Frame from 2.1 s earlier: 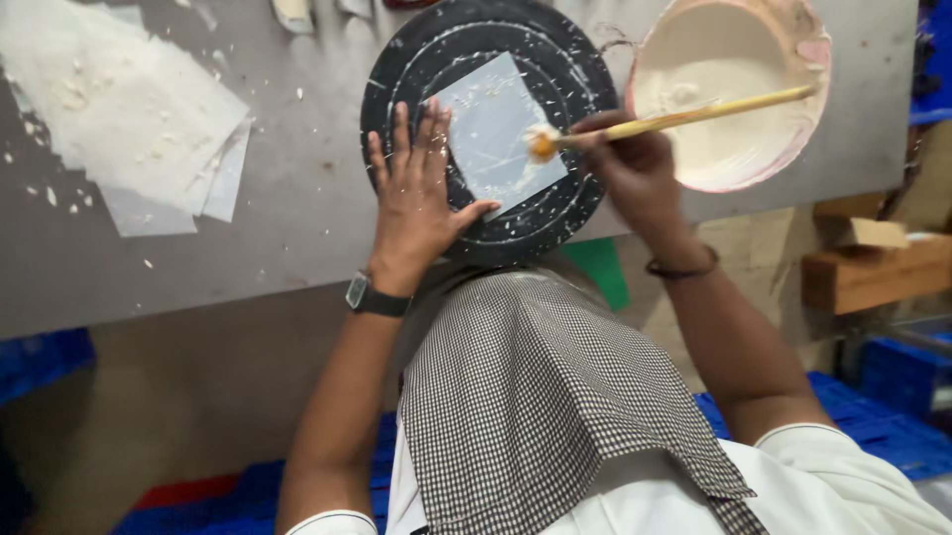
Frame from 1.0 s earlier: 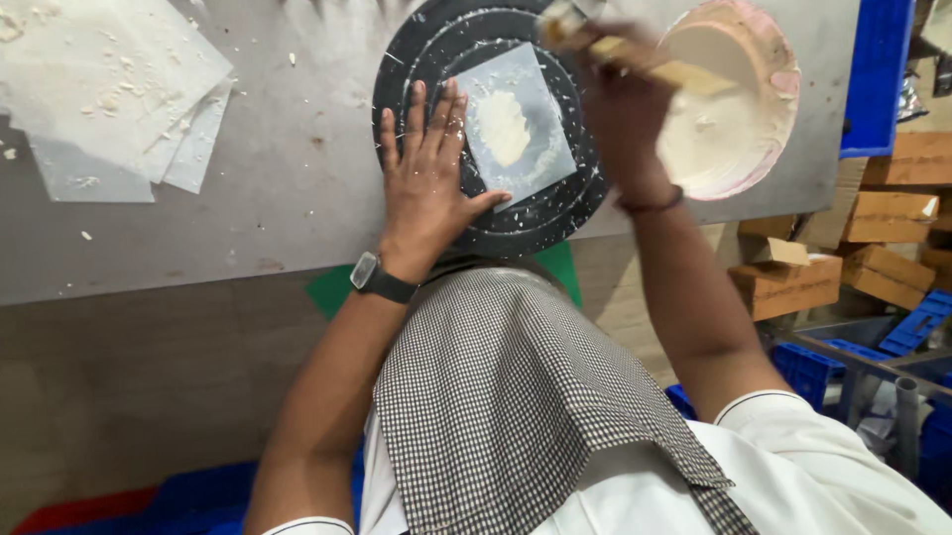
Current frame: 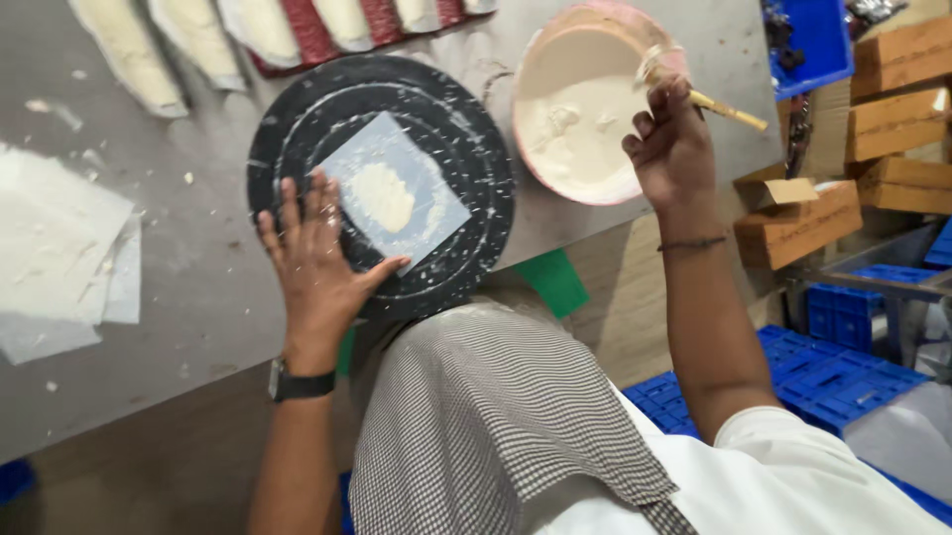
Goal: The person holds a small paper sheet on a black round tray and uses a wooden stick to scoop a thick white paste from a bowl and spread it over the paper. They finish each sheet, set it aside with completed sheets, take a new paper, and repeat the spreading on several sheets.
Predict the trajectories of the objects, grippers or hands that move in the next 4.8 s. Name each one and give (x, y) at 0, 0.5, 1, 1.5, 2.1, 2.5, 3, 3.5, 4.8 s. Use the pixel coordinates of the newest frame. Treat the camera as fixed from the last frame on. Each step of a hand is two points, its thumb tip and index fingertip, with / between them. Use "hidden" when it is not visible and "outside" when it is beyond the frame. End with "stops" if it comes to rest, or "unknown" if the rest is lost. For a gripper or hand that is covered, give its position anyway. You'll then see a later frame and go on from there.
wooden-handled brush: (705, 101) (394, 185) (397, 230) (421, 241) (626, 136) (725, 125) (507, 138) (394, 193) (499, 174)
small translucent paper sheet: (390, 195) (408, 182) (412, 178) (405, 179) (388, 189) (376, 190) (395, 180) (401, 178) (393, 182)
left hand: (408, 264)/(328, 180) (435, 253)/(344, 161) (437, 251)/(347, 161) (428, 252)/(338, 163) (404, 268)/(322, 191) (394, 251)/(308, 166) (417, 255)/(327, 157) (438, 249)/(340, 161) (432, 264)/(326, 174)
right hand: (684, 82)/(673, 79) (408, 160)/(406, 154) (424, 175)/(424, 179) (435, 198)/(433, 196) (599, 149)/(602, 140) (670, 102)/(678, 87) (453, 163)/(451, 148) (401, 164)/(401, 151) (447, 170)/(456, 160)

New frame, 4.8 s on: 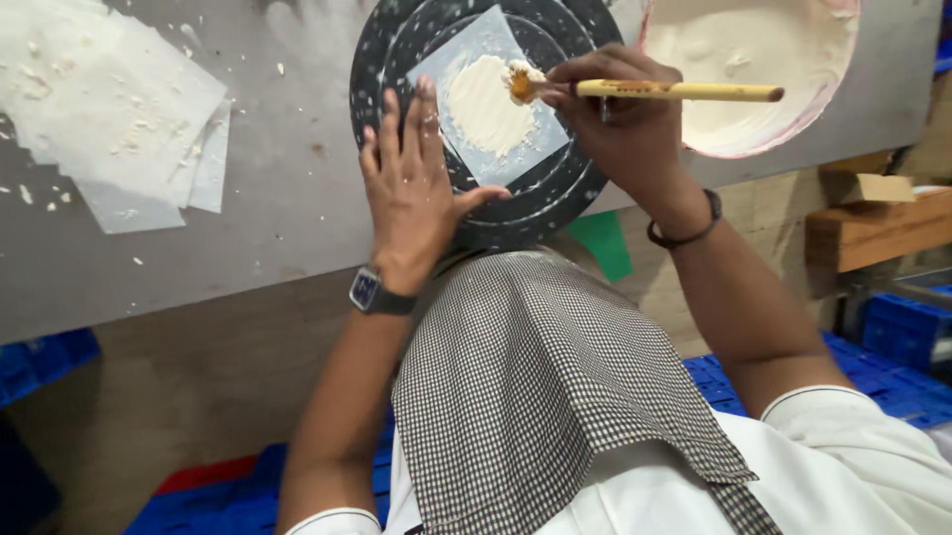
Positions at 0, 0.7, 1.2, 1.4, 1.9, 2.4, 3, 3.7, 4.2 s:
wooden-handled brush: (647, 89) (593, 96) (575, 82) (547, 141) (569, 150) (694, 110) (903, 55) (876, 23) (876, 23)
left hand: (511, 198)/(423, 81) (505, 196)/(444, 52) (530, 191)/(446, 65) (532, 188)/(447, 61) (523, 188)/(444, 64) (513, 193)/(434, 60) (430, 85)/(410, 68) (441, 83)/(430, 72) (408, 57)/(407, 49)
right hand: (555, 93)/(568, 82) (508, 112)/(525, 98) (520, 78)/(525, 77) (521, 106)/(525, 101) (547, 118)/(548, 111) (592, 82)/(605, 69) (898, 37)/(886, 57) (579, 104)/(592, 52) (515, 180)/(549, 112)

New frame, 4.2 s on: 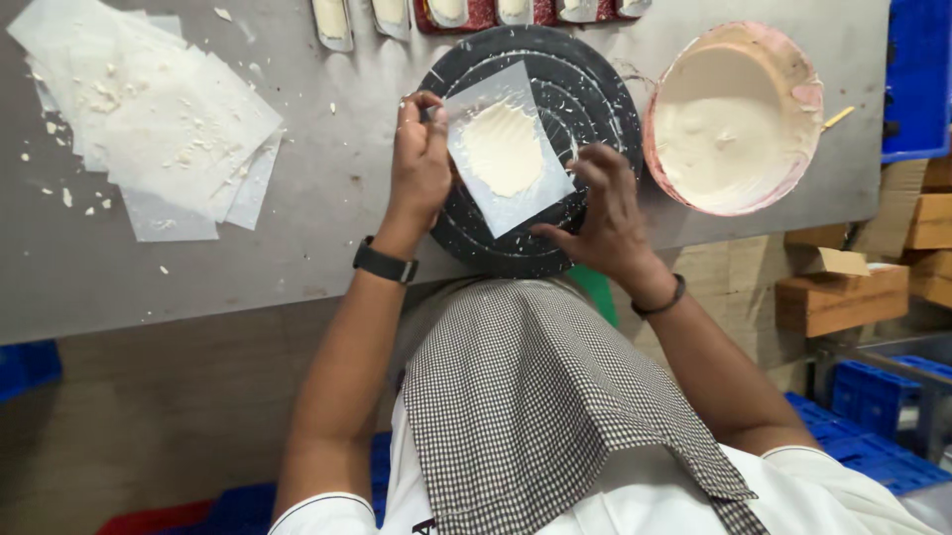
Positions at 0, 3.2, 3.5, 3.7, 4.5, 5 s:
small translucent paper sheet: hidden hidden hidden hidden (223, 123) (197, 131)
left hand: (446, 109)/(445, 102) (386, 159)/(361, 141) (385, 155)/(360, 136) (377, 148)/(350, 128) (268, 161)/(228, 135) (180, 126)/(176, 128)

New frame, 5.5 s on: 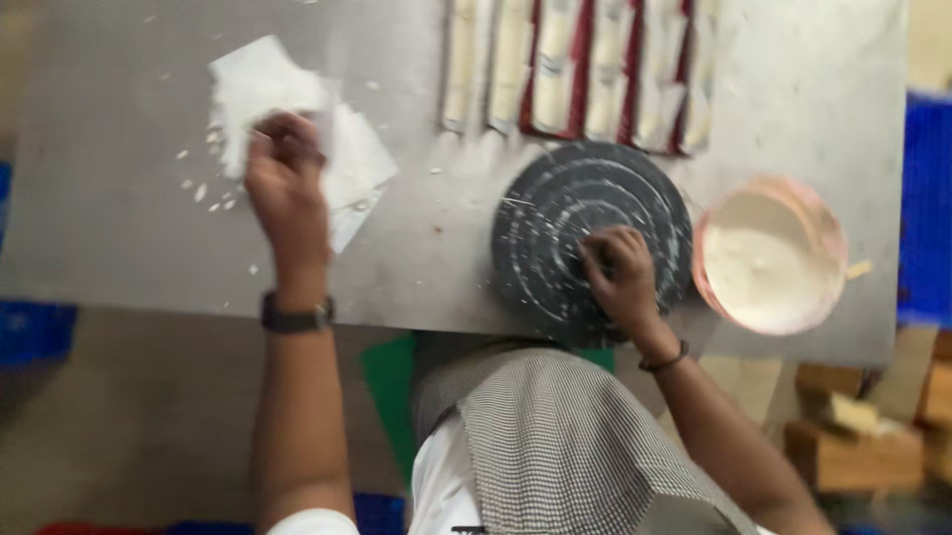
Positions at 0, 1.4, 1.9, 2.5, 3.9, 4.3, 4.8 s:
wooden-handled brush: (855, 270) (824, 277) (830, 265) (801, 304) (681, 232) (633, 280) (634, 293)
small translucent paper sheet: (315, 119) (549, 250) (564, 252) (572, 253) (605, 245) (591, 246) (582, 243)
left hand: (318, 138)/(312, 133) (525, 228)/(520, 203) (539, 233)/(538, 209) (548, 237)/(545, 221) (589, 309)/(562, 209) (580, 311)/(556, 210) (561, 309)/(547, 206)
right hand: (588, 249)/(590, 241) (787, 275)/(789, 293) (814, 263)/(818, 264) (769, 262)/(777, 254) (629, 232)/(634, 229) (612, 251)/(617, 245) (601, 281)/(605, 267)

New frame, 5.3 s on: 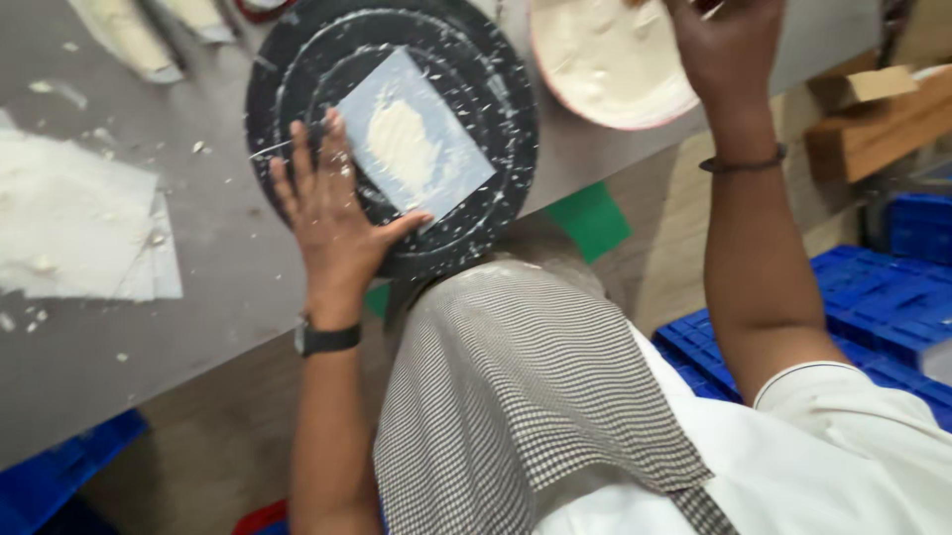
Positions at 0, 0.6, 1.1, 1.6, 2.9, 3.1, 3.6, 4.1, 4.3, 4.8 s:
wooden-handled brush: (621, 99) (797, 2) (553, 110) (519, 128) (787, 10) outside (435, 96) (484, 50) (491, 39) (492, 72)
small translucent paper sheet: (412, 137) (405, 144) (425, 131) (435, 125) (377, 131) (389, 131) (407, 113) (420, 115) (415, 117) (406, 124)
black round turntable tray: (391, 128) (391, 128) (391, 128) (391, 128) (387, 132) (396, 137) (410, 139) (412, 138) (404, 141) (404, 141)
left hand: (434, 222)/(335, 120) (425, 225)/(328, 122) (445, 217)/(350, 106) (459, 209)/(361, 98) (408, 191)/(319, 122) (426, 187)/(317, 109) (452, 194)/(330, 103) (459, 190)/(333, 103) (456, 192)/(332, 106) (443, 197)/(321, 110)
right hand: outside outside (475, 150)/(478, 135) (469, 127)/(471, 131) outside outside (395, 118)/(399, 103) (409, 91)/(418, 96) (422, 87)/(426, 88) (428, 114)/(431, 110)

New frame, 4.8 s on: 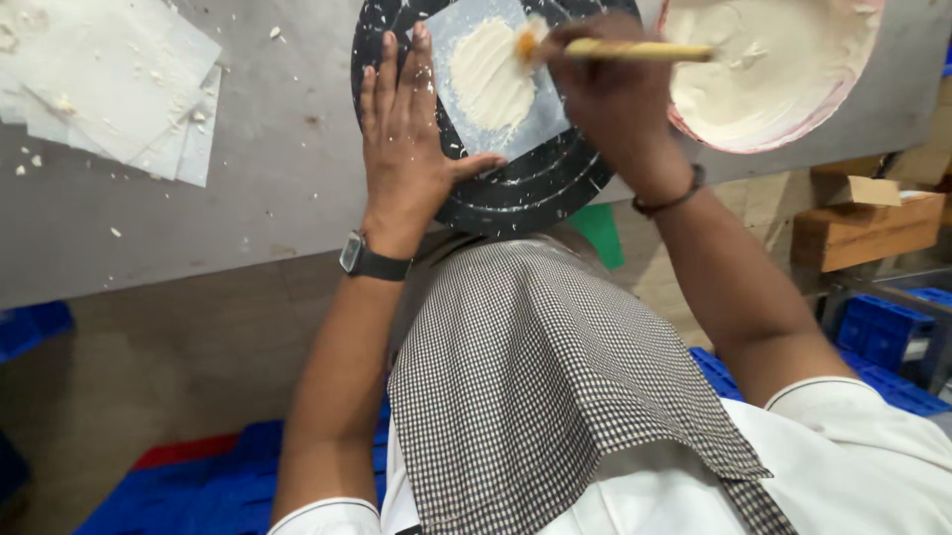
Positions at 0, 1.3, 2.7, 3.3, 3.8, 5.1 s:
wooden-handled brush: (613, 51) (889, 94) (659, 49) (591, 154) (643, 143) (582, 59)
small translucent paper sheet: (495, 79) (486, 104) (524, 94) (512, 91) (510, 93) (505, 76)
left hand: (504, 165)/(417, 36) (464, 145)/(408, 47) (509, 173)/(445, 38) (502, 177)/(440, 38) (486, 180)/(439, 32) (512, 171)/(431, 36)
right hand: (532, 73)/(539, 69) (848, 57)/(858, 41) (550, 66)/(553, 61) (550, 102)/(552, 94) (566, 118)/(575, 102) (514, 46)/(511, 35)

